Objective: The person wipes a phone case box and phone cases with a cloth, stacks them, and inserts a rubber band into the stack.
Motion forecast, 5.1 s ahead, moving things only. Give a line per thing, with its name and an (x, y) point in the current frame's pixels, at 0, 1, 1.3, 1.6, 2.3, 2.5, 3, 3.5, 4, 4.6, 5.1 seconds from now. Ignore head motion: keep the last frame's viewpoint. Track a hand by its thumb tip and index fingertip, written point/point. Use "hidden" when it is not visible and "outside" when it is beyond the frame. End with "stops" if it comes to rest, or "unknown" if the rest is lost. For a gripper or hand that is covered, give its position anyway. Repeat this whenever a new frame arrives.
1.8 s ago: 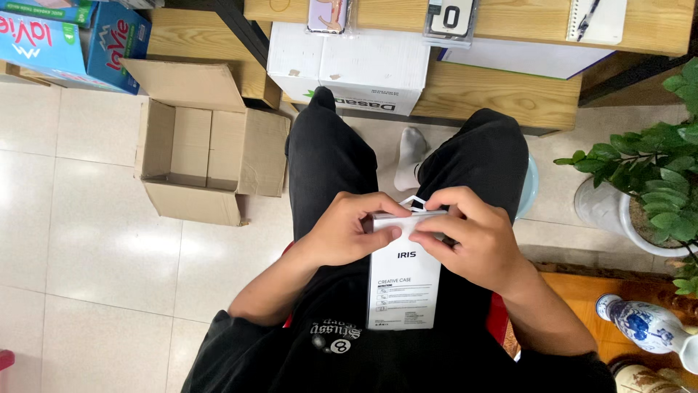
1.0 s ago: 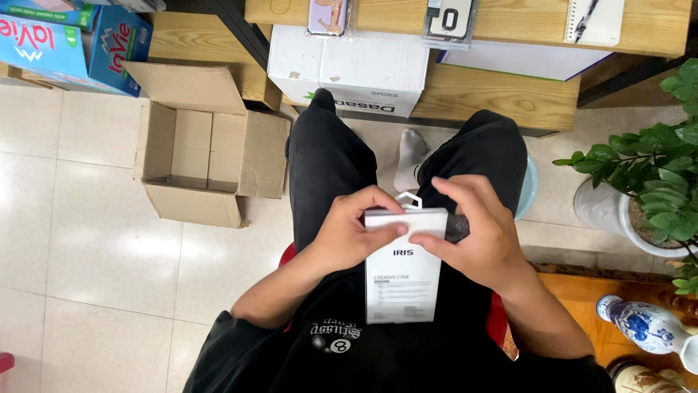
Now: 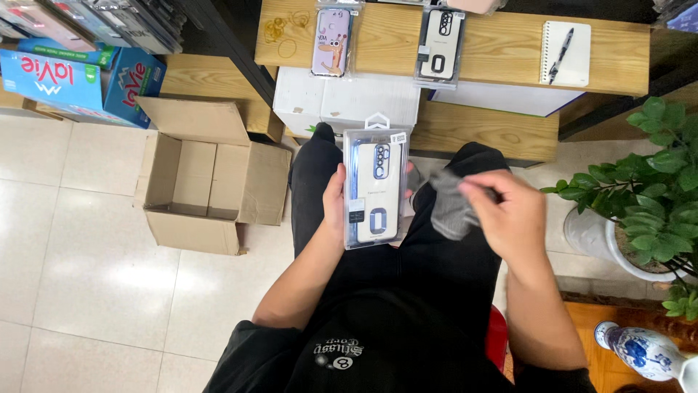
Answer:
clear and white IRIS phone case box: (374, 189) (387, 192) (392, 230) (393, 169) (376, 180) (410, 194) (373, 156) (374, 148) (357, 151) (390, 164) (367, 145)
grey cloth: (454, 205) (459, 157) (382, 182) (361, 212) (455, 194) (480, 138) (405, 188) (402, 213) (403, 217) (410, 174) (382, 223)
left hand: (342, 159)/(387, 151) (368, 173)/(386, 144) (368, 166)/(391, 140) (350, 158)/(391, 132) (337, 158)/(391, 140) (375, 168)/(392, 138) (320, 140)/(337, 109) (319, 130)/(333, 103) (322, 144)/(373, 108) (393, 174)/(372, 124) (363, 151)/(336, 106)
right hand: (461, 186)/(465, 180) (493, 157)/(485, 148) (384, 192)/(397, 148) (338, 263)/(351, 187) (469, 205)/(470, 173) (454, 166)/(477, 134) (397, 202)/(414, 164) (403, 212)/(413, 192) (402, 226)/(408, 206) (406, 183)/(422, 142) (386, 223)/(387, 194)

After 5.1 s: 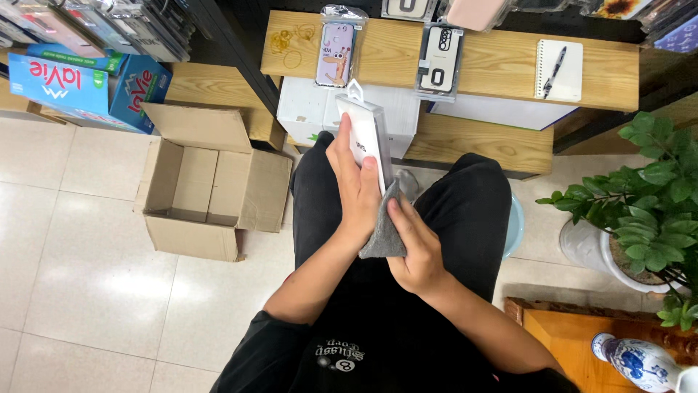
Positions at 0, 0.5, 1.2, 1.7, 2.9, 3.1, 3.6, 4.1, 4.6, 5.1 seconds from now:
clear and white IRIS phone case box: (371, 153) (365, 157) (399, 194) (398, 187) (409, 216) (410, 214) (399, 212) (394, 194) (392, 239) (404, 244)
grey cloth: (384, 229) (382, 246) (440, 179) (374, 234) (445, 195) (441, 202) (430, 276) (447, 243) (440, 221) (462, 229)
left hand: (367, 158)/(342, 116) (345, 139)/(332, 107) (367, 183)/(406, 178) (349, 168)/(419, 165) (419, 275)/(408, 216) (422, 274)/(411, 213) (410, 260)/(401, 217) (396, 257)/(386, 191) (385, 283)/(397, 225) (372, 288)/(398, 227)
right hand: (388, 229)/(389, 200) (391, 246)/(382, 225) (439, 181)/(450, 152) (364, 253)/(342, 232) (456, 214)/(432, 170) (444, 234)/(432, 183) (424, 294)/(414, 252) (472, 244)/(447, 223) (427, 214)/(421, 202) (450, 219)/(438, 208)

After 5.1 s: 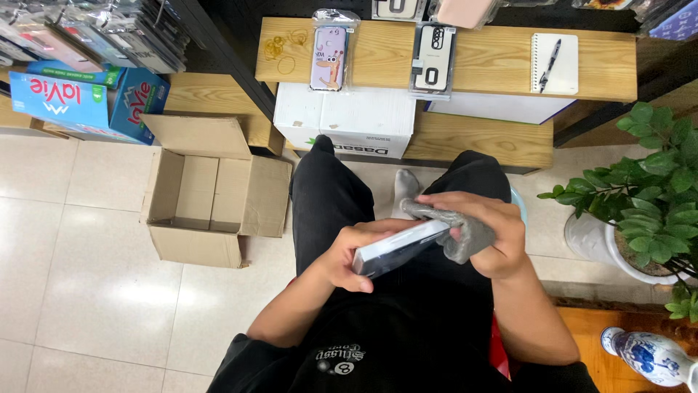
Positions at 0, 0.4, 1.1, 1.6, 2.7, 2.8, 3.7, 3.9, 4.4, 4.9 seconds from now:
clear and white IRIS phone case box: (400, 247) (397, 220) (389, 228) (395, 246) (378, 201) (375, 207) (382, 210) (373, 181) (356, 164) (377, 181)
grey cloth: (458, 229) (439, 199) (403, 268) (419, 232) (367, 253) (366, 266) (385, 168) (387, 181) (406, 252) (426, 220)
left hand: (370, 292)/(393, 230) (379, 206)/(367, 166) (417, 287)/(398, 178) (407, 306)/(416, 194) (329, 164)/(392, 160) (328, 159)/(396, 159) (344, 160)/(388, 151) (336, 128)/(396, 120) (302, 126)/(341, 108) (316, 151)/(334, 138)
right hand: (446, 219)/(434, 208) (430, 206)/(432, 210) (401, 284)/(392, 265) (413, 242)/(408, 222) (361, 299)/(336, 244) (358, 299)/(334, 261) (380, 183)/(372, 148) (363, 215)/(345, 176) (412, 268)/(395, 236) (436, 198)/(436, 182)

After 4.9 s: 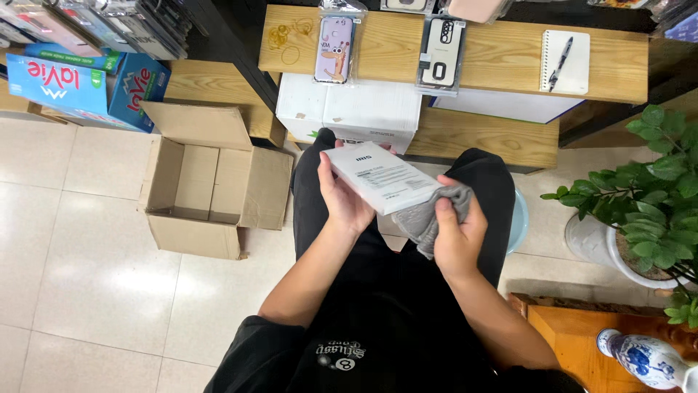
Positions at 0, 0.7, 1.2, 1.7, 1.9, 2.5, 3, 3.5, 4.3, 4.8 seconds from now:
clear and white IRIS phone case box: (382, 177) (416, 224) (399, 207) (395, 250) (399, 249) (403, 226) (404, 231) (393, 247) (372, 212) (380, 227)
grey cloth: (431, 218) (461, 204) (450, 201) (434, 237) (439, 220) (463, 202) (413, 280) (432, 228) (456, 191) (415, 231)
left hand: (320, 145)/(339, 132) (399, 280)/(415, 204) (408, 261)/(394, 177) (398, 306)/(412, 211) (399, 306)/(412, 211) (402, 287)/(407, 196) (396, 297)/(410, 213) (388, 300)/(408, 209) (334, 189)/(380, 183) (357, 185)/(390, 189)
right hand: (442, 197)/(441, 180) (450, 178)/(450, 183) (455, 218)/(444, 188) (430, 261)/(417, 235) (434, 237)/(426, 213) (476, 208)/(466, 184) (411, 304)/(397, 274) (427, 240)/(422, 221) (471, 206)/(473, 189) (413, 244)/(406, 225)

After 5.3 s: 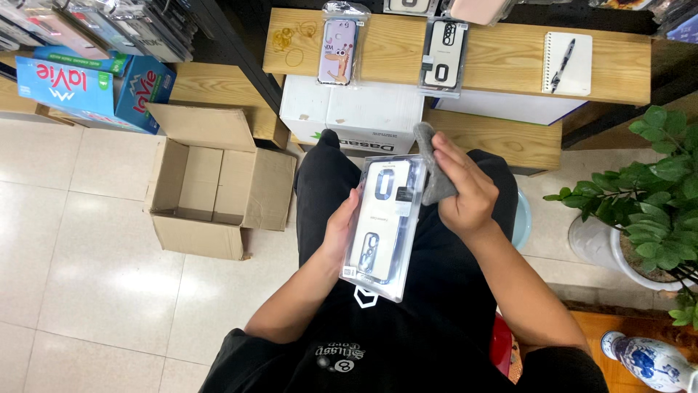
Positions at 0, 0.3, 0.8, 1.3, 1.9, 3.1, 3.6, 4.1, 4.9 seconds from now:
clear and white IRIS phone case box: (384, 226) (373, 200) (399, 226) (389, 209) (348, 185) (365, 179) (367, 173) (407, 184) (378, 159)
grey cloth: (434, 169) (427, 241) (447, 176) (450, 192) (436, 198) (420, 208) (441, 220) (417, 168) (398, 243)
left hand: (353, 188)/(384, 193) (337, 177)/(370, 170) (364, 204)/(383, 172) (342, 184)/(375, 162) (308, 201)/(306, 180) (327, 172)/(377, 133) (322, 154)/(375, 126) (372, 160)/(425, 161) (334, 127)/(398, 118)
right hand: (438, 165)/(431, 152) (425, 253)/(428, 229) (450, 184)/(449, 165) (443, 175)/(447, 169) (454, 187)/(460, 177) (408, 209)/(414, 185) (455, 207)/(446, 208) (381, 223)/(362, 169) (396, 252)/(377, 249)

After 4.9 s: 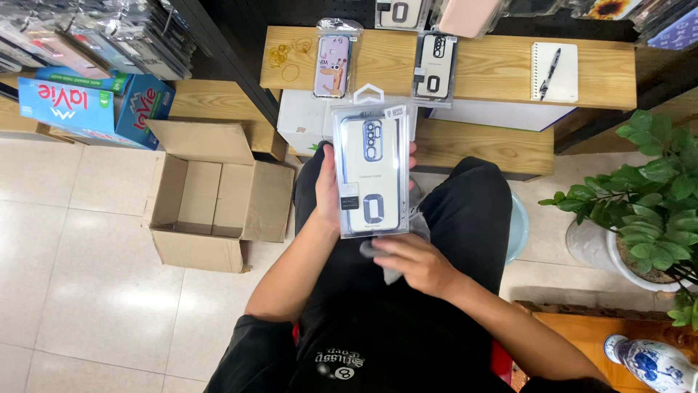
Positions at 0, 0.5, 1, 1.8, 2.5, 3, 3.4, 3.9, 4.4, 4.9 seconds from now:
clear and white IRIS phone case box: (372, 170) (391, 178) (402, 150) (393, 176) (385, 169) (389, 151) (403, 134) (426, 74) (428, 66) (428, 66)
grey cloth: (395, 251) (415, 209) (405, 223) (402, 217) (400, 213) stops
lilac cartoon phone case in plastic sleeve: (333, 64) (333, 64) (333, 64) (333, 64) (333, 64) (333, 64) (333, 64) (333, 64) (328, 55) (312, 52)
left hand: (327, 141)/(390, 129) (383, 172)/(374, 132) (415, 179)/(424, 138) (360, 140)/(414, 144) (349, 153)/(387, 149) (362, 133)/(398, 127) (382, 111)/(393, 105) (405, 54)/(406, 53) (347, 73)/(337, 60) (336, 91)/(292, 67)
right hand: (393, 260)/(374, 258) (405, 197)/(405, 187) (402, 209)/(401, 203) (420, 204)/(413, 202) (398, 211)/(397, 201) (397, 207)/(399, 197) (396, 211)/(395, 201) (397, 212)/(389, 206) (396, 213)/(388, 206) (396, 209)/(393, 200)

